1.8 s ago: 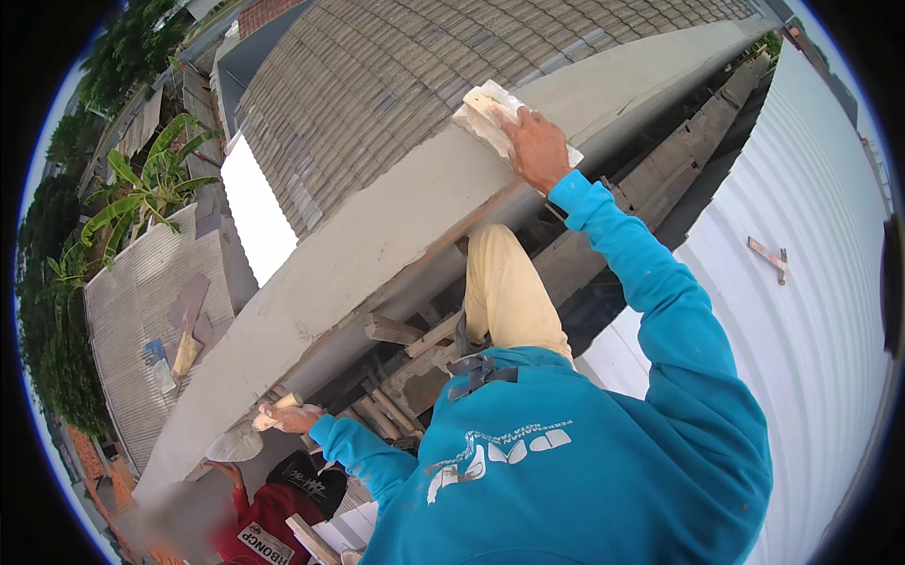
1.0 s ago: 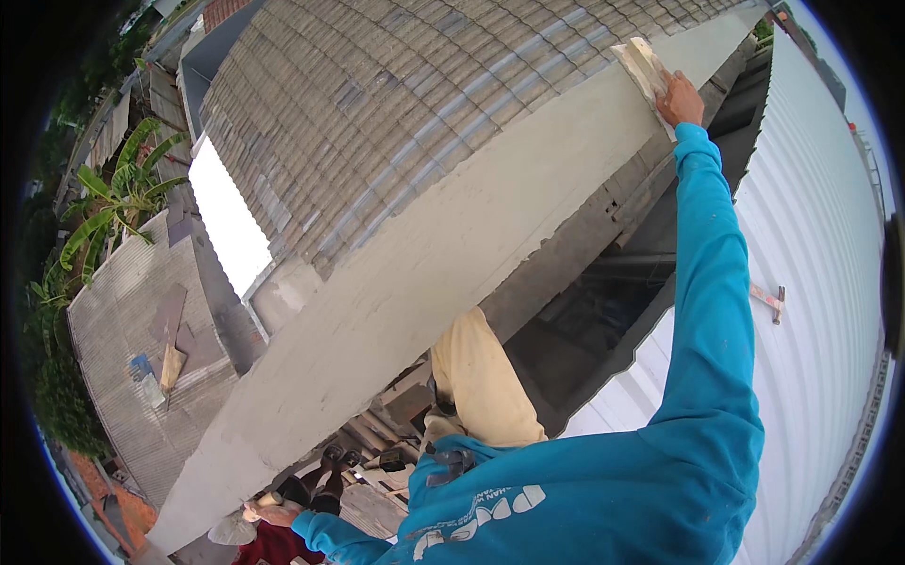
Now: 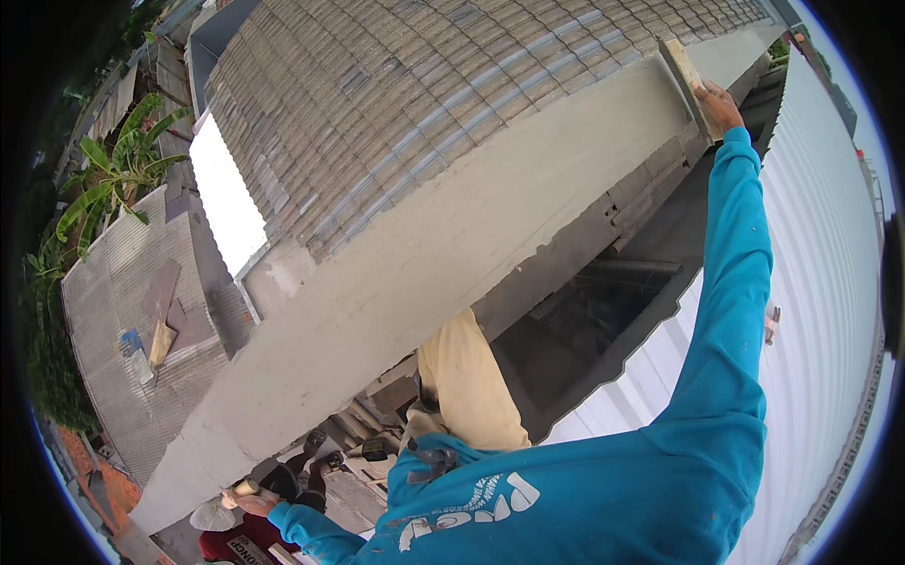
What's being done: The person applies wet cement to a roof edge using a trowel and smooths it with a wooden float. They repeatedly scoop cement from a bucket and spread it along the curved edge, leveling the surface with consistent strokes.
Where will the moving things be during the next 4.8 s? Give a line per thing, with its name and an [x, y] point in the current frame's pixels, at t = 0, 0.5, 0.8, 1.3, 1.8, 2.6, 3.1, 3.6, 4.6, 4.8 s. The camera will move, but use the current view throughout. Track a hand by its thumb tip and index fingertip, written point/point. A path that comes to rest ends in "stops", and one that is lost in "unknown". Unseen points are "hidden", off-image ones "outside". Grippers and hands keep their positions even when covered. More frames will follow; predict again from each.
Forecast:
wooden plastering float: [687, 88] [640, 108] [566, 152] [353, 308] [237, 415] [166, 430] [163, 361] [168, 365] [168, 330] [146, 371]
metal trowel with wooden handle: [223, 506] [227, 504] [230, 498] [235, 492] [244, 501] [292, 550] outside outside stops
left hand: [224, 492]/[224, 484] [227, 489]/[228, 482] [237, 485]/[234, 474] [240, 480]/[238, 471] [251, 500]/[249, 489] [298, 550]/[294, 537] outside outside [210, 466]/[215, 453] [206, 462]/[210, 452]
right hand: [691, 82]/[699, 78] [640, 102]/[647, 83] [565, 152]/[580, 124] [344, 320]/[358, 273] [230, 426]/[226, 382] [153, 431]/[162, 420] [185, 378]/[173, 334] [180, 381]/[170, 339] [192, 344]/[187, 307] [148, 380]/[152, 351]

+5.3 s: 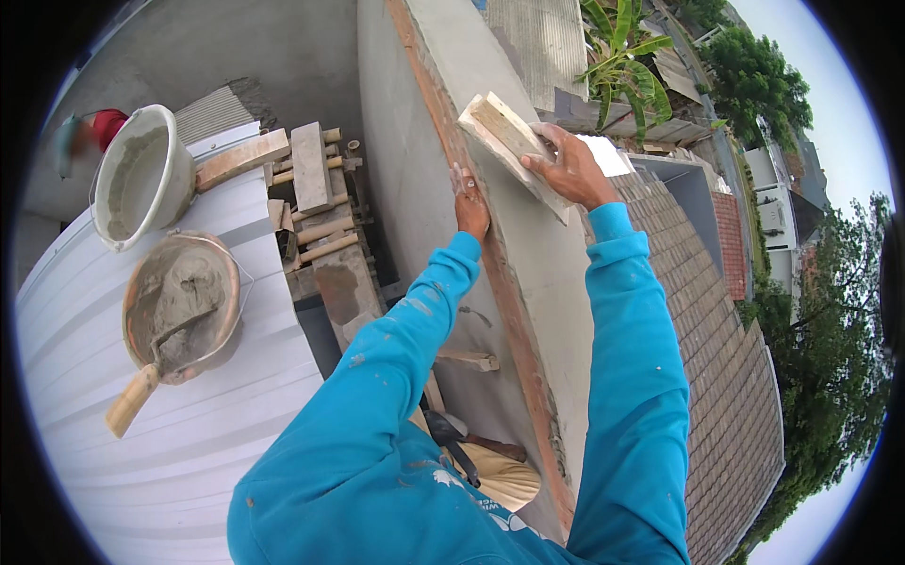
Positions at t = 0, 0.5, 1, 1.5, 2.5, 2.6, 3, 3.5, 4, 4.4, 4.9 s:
wooden plastering float: [518, 153] [585, 313] [499, 135] [550, 295] [484, 128] [498, 167] [543, 220] [464, 58] [481, 119] [545, 290] [589, 432]
left hand: [476, 177]/[459, 162] [472, 177]/[459, 168] [471, 181]/[456, 163] [468, 175]/[455, 161] [469, 171]/[464, 160] [469, 183]/[466, 174] [469, 184]/[459, 167] [466, 181]/[452, 167] [449, 190]/[438, 173] [452, 175]/[439, 157] [457, 162]/[452, 151]
right hand: [525, 163]/[531, 133] [605, 333]/[604, 297] [510, 134]/[498, 105] [586, 295]/[568, 261] [517, 131]/[504, 104] [531, 169]/[512, 140] [573, 234]/[549, 200] [494, 61]/[481, 39] [500, 108]/[480, 93] [581, 290]/[556, 264] [608, 448]/[589, 428]

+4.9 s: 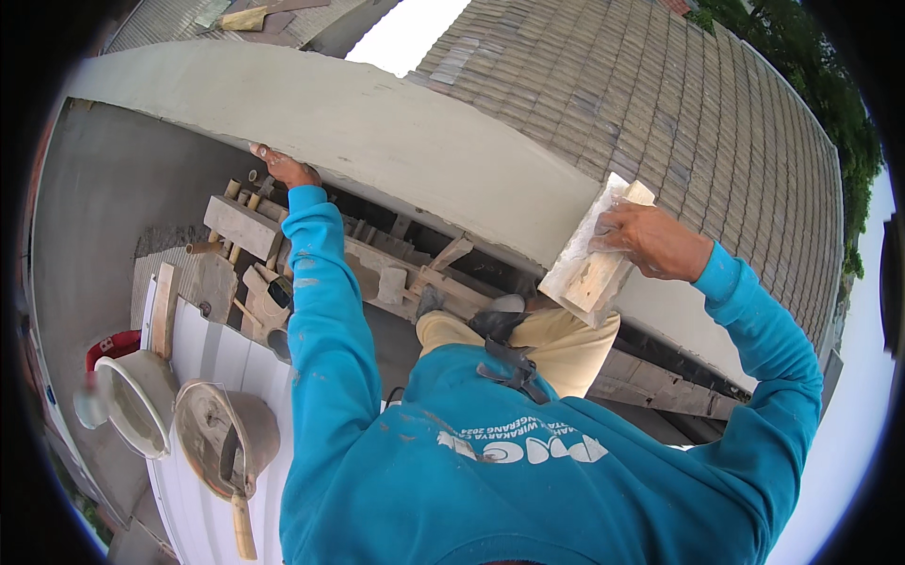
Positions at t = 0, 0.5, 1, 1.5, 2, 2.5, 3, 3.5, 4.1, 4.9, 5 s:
wooden plastering float: [600, 250] [583, 191] [321, 122] [407, 93] [228, 61] [290, 77] [187, 61] [203, 65] [234, 62] [498, 159] [538, 189]
left hand: [266, 136]/[265, 127] [276, 139]/[270, 134] [275, 137]/[287, 129] [369, 148]/[332, 105] [222, 83]/[196, 87] [282, 96]/[258, 87] [179, 74]/[165, 85] [211, 67]/[185, 80] [240, 69]/[211, 81] [499, 180]/[454, 154] [541, 211]/[503, 179]
right hand: [635, 253]/[596, 245] [626, 189]/[591, 157] [353, 100]/[307, 103] [388, 120]/[358, 105] [634, 238]/[653, 195] [669, 297]/[679, 276] [674, 287]/[689, 262] [672, 273]/[689, 247] [663, 279]/[677, 250] [670, 333]/[682, 308] [671, 338]/[683, 314]

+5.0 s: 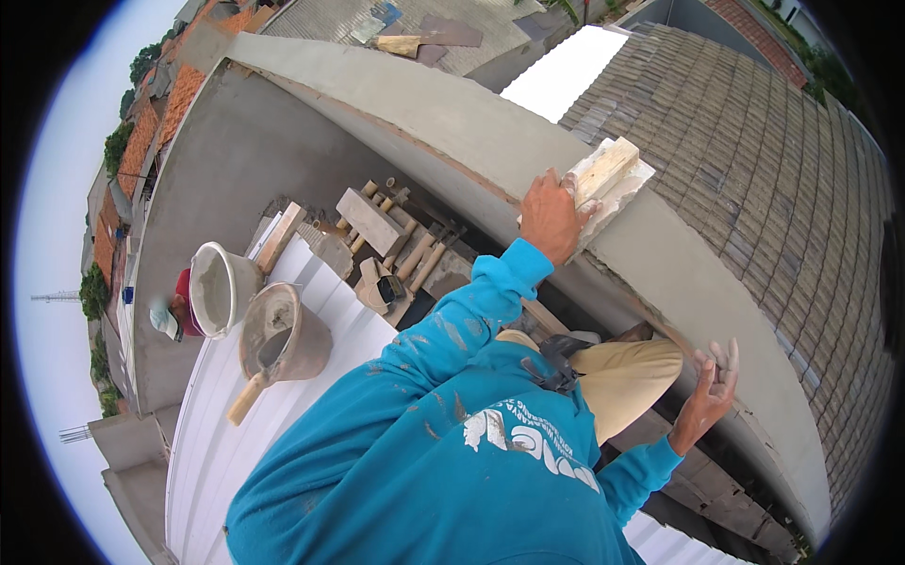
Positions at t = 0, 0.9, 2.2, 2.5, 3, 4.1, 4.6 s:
wooden plastering float: [595, 189] [586, 186] [449, 102] [558, 153] [632, 181] [544, 162] [678, 267]
left hand: [596, 209]/[567, 179] [579, 211]/[565, 176] [448, 110]/[422, 103] [553, 178]/[530, 150] [619, 205]/[601, 172] [547, 173]/[515, 150] [679, 284]/[659, 256]
right hand: [714, 360]/[734, 340] [707, 341]/[728, 318] [679, 298]/[699, 276] [688, 333]/[708, 313] [700, 366]/[723, 346] [684, 349]/[702, 326] [699, 415]/[718, 398]

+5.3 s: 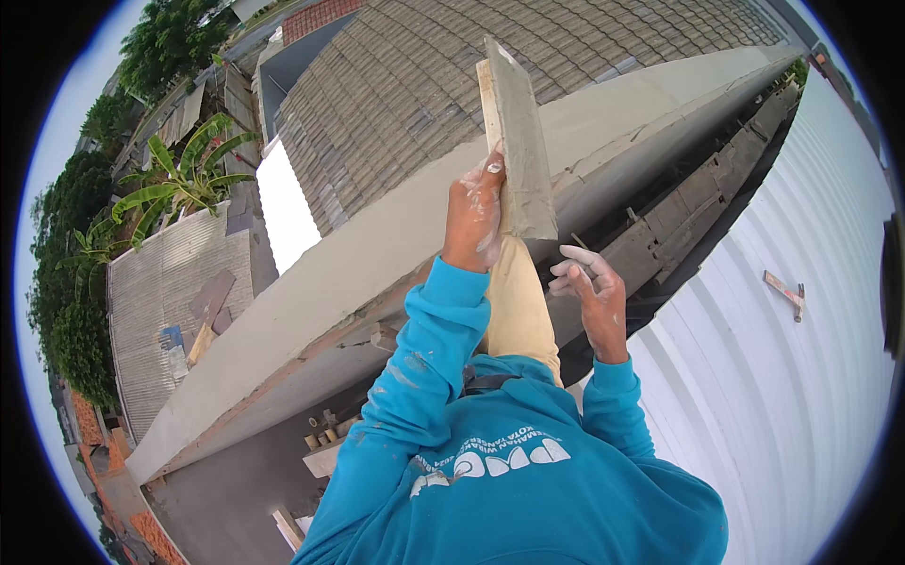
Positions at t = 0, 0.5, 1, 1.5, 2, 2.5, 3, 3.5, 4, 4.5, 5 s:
wooden plastering float: [515, 144] [484, 260] [639, 210] [695, 96] [677, 99] [703, 135] [681, 110] [670, 96] [667, 94] [592, 125] [683, 86]
left hand: [511, 159]/[525, 163] [488, 316]/[486, 276] [386, 333]/[399, 324] [340, 351]/[336, 355] [339, 360]/[329, 368] [339, 352]/[334, 364] [344, 362]/[333, 369] [347, 358]/[334, 366] [334, 367]/[331, 378] [340, 357]/[335, 369] [350, 377]/[350, 372]
right hand: [574, 264]/[565, 248] [525, 260]/[492, 247] [657, 218]/[645, 197] [696, 94]/[698, 93] [676, 101]/[689, 92] [703, 133]/[711, 127] [683, 106]/[682, 103] [670, 89]/[669, 89] [668, 92]/[670, 84] [599, 118]/[595, 108] [682, 84]/[685, 80]

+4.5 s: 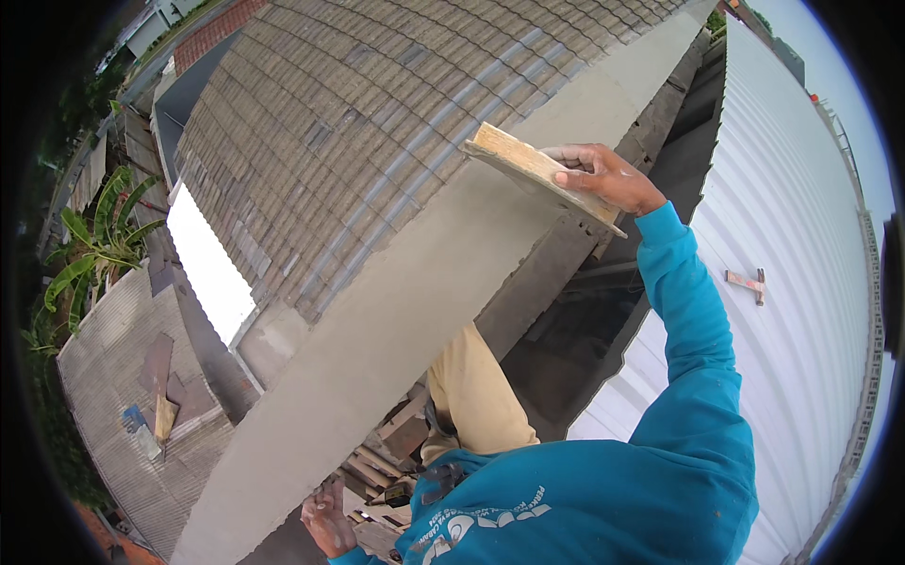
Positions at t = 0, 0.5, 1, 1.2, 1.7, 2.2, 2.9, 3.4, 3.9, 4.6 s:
wooden plastering float: [544, 178] [635, 84] [628, 87] [635, 83] [577, 122] [386, 321] [631, 92] [589, 114] [409, 290] [270, 529]
left hand: [318, 502]/[318, 511] [334, 508]/[329, 494] [341, 512]/[326, 491] [343, 518]/[334, 500] [327, 503]/[322, 514] [322, 494]/[318, 492] [305, 516]/[306, 524] [313, 519]/[306, 518] [318, 505]/[298, 483] [321, 505]/[297, 486]
right hand: [558, 173]/[544, 149] [634, 82]/[635, 74] [634, 86]/[633, 74] [638, 80]/[637, 71] [585, 119]/[588, 99] [413, 339]/[406, 292] [632, 88]/[636, 79] [593, 109]/[599, 90] [417, 297]/[424, 251] [277, 523]/[267, 496]

